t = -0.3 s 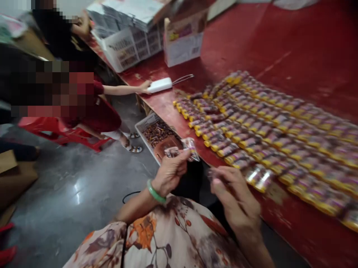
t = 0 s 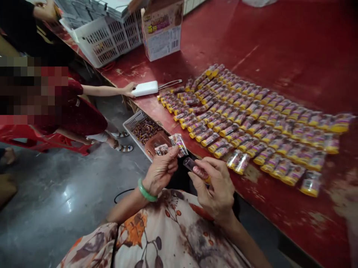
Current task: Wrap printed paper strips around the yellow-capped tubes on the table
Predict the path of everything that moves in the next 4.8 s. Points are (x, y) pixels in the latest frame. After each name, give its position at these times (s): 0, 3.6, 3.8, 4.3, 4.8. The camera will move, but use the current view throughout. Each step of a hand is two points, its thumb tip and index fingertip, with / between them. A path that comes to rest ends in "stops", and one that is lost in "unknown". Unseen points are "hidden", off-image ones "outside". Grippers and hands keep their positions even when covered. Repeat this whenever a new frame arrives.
yellow-capped tube: (196, 169) (189, 165) (190, 165) (185, 164) (193, 165)
stack of printed paper strips: (162, 150) (178, 165) (178, 164) (175, 164) (179, 166)
left hand: (179, 146)/(174, 152) (197, 179)/(194, 169) (198, 175)/(194, 167) (193, 179)/(187, 167) (198, 178)/(194, 170)

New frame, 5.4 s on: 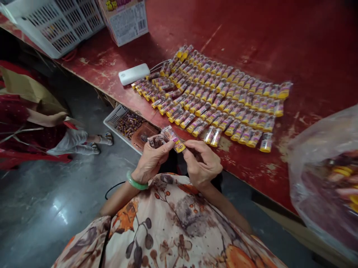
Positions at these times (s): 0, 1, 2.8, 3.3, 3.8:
yellow-capped tube: (174, 140) (188, 140) (224, 137) stops
stack of printed paper strips: (157, 141) (178, 141) (183, 142) (170, 147) (152, 144)
left hand: (176, 142)/(172, 143) (197, 149)/(185, 143) (196, 143)/(194, 141) (178, 151)/(181, 146) (163, 144)/(166, 139)
right hand: (187, 147)/(185, 145) (202, 154)/(205, 144) unknown

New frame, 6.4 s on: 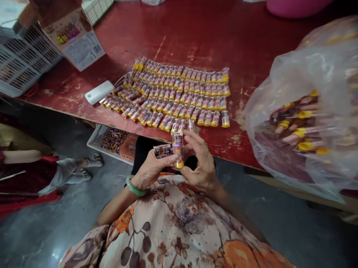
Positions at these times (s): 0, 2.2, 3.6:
yellow-capped tube: (178, 150) (154, 154) (164, 150)
stack of printed paper strips: (163, 151) (141, 155) (151, 155)
left hand: (178, 156)/(179, 151) (152, 156)/(161, 151) (162, 157)/(169, 156)
right hand: (181, 163)/(187, 139) (168, 163)/(162, 158) (172, 164)/(170, 163)

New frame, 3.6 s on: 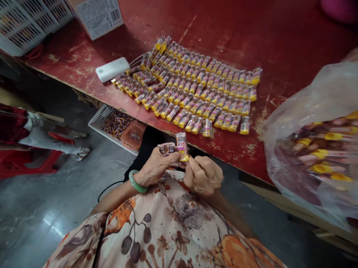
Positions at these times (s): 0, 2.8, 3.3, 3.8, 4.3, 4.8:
yellow-capped tube: (182, 147) (165, 173) (108, 181) (84, 203) (67, 197) (87, 196)
stack of printed paper strips: (167, 149) (153, 177) (101, 189) (77, 215) (60, 209) (81, 205)
left hand: (183, 155)/(186, 153) (171, 181)/(173, 174) (108, 192)/(119, 179) (87, 209)/(94, 195) (69, 203)/(81, 188) (91, 202)/(98, 187)

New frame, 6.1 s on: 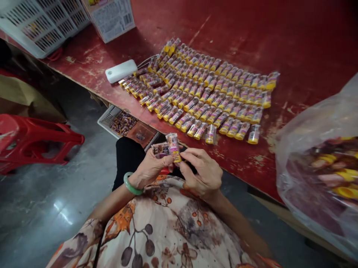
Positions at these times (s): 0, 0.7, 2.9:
yellow-capped tube: (174, 147) (217, 149) (239, 137)
stack of printed paper strips: (160, 150) (200, 151) (220, 165)
left hand: (174, 157)/(180, 150) (225, 163)/(216, 163) (236, 175)/(227, 166)
right hand: (181, 162)/(179, 156) (215, 167)/(219, 161) outside

